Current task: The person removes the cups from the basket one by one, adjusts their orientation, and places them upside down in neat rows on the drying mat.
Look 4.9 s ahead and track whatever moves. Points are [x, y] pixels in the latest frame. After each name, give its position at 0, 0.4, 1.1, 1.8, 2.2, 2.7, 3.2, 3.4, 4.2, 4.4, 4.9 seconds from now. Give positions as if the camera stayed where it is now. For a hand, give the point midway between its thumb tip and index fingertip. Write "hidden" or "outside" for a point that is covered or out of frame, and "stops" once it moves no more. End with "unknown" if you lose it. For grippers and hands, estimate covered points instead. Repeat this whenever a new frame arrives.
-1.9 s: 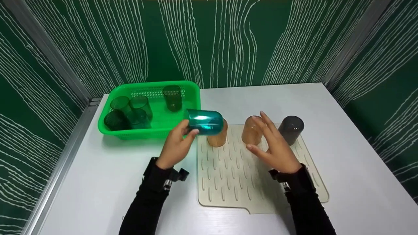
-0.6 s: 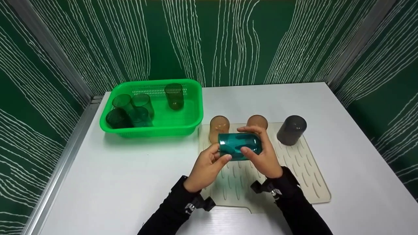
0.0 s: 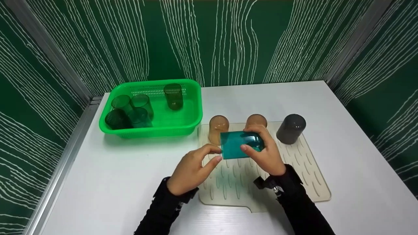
teal plastic cup: [242, 145] [240, 140] [219, 157] stops
left hand: [229, 153] [208, 142] [207, 143] [211, 145] [210, 145] [207, 143] [207, 143] [207, 142] [201, 140] [198, 138] [177, 118]
right hand: [252, 138] [247, 134] [221, 149] [216, 151] [216, 151] [214, 150] [226, 139] [243, 127] [273, 122] stops

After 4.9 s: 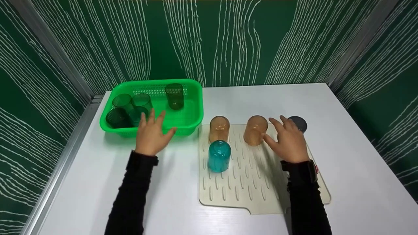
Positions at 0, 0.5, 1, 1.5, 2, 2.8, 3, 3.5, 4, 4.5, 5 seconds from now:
teal plastic cup: [139, 117] [138, 115] [137, 114] [136, 113] [148, 105] [206, 129] [216, 134] [227, 142] [234, 147] [235, 147] [252, 142]
left hand: [178, 119] [159, 110] [154, 122] [150, 113] [162, 106] [208, 130] [215, 135] [226, 144] [235, 149] [233, 153] [208, 144]
right hand: [275, 126] [275, 125] [274, 126] [273, 126] [272, 125] [257, 127] [252, 131] [247, 140] [245, 141] [246, 141] [267, 136]

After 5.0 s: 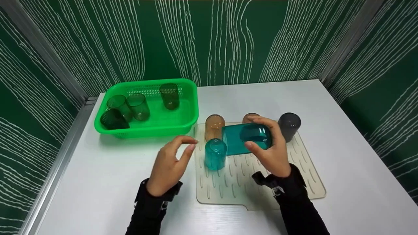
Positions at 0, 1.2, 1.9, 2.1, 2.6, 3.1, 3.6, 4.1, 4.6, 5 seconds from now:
teal plastic cup: [247, 138] [258, 154] stops
left hand: [204, 142] [192, 136] stops
right hand: [261, 133] [261, 144] [256, 148] [256, 148] [255, 147] [256, 134] [256, 126] [266, 121] [268, 123] [269, 124]

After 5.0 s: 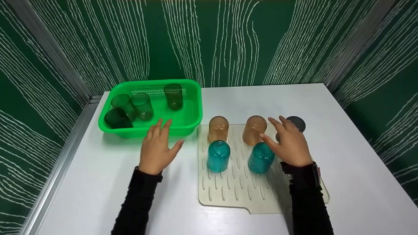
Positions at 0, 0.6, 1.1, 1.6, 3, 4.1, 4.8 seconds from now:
dark gray plastic cup: [118, 119] [119, 118] [120, 117] [118, 117] [187, 123] [230, 144] [243, 148]
left hand: [184, 128] [148, 109] [134, 118] [133, 120] [190, 126] [229, 148] [232, 154]
right hand: [274, 127] [274, 128] [274, 129] [273, 130] [271, 123] [249, 138] [255, 139]

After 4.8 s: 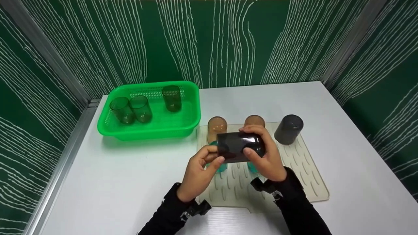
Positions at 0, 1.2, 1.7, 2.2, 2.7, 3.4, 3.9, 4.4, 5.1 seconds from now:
dark gray plastic cup: [240, 147] [273, 135] [294, 137] [297, 152] [294, 154] [293, 154] [303, 150] stops
left hand: [231, 154] [193, 136] [193, 140] stops
right hand: [253, 138] [287, 126] [305, 126] [303, 140] [300, 142] [298, 142] [296, 130] [276, 122] [269, 127]

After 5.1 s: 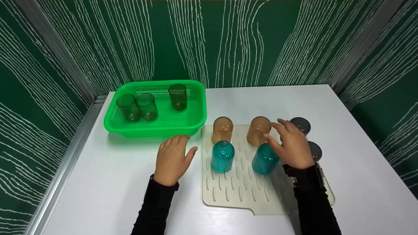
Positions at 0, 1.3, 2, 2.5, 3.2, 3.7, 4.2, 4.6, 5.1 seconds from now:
brown translucent plastic cup: [178, 97] [178, 97] [179, 96] [180, 95] [179, 100] [180, 105] [181, 92] [194, 95] [232, 130]
left hand: [201, 141] [201, 101] [200, 94] [192, 100] [187, 106] [189, 100] [188, 94] [198, 104] [226, 140]

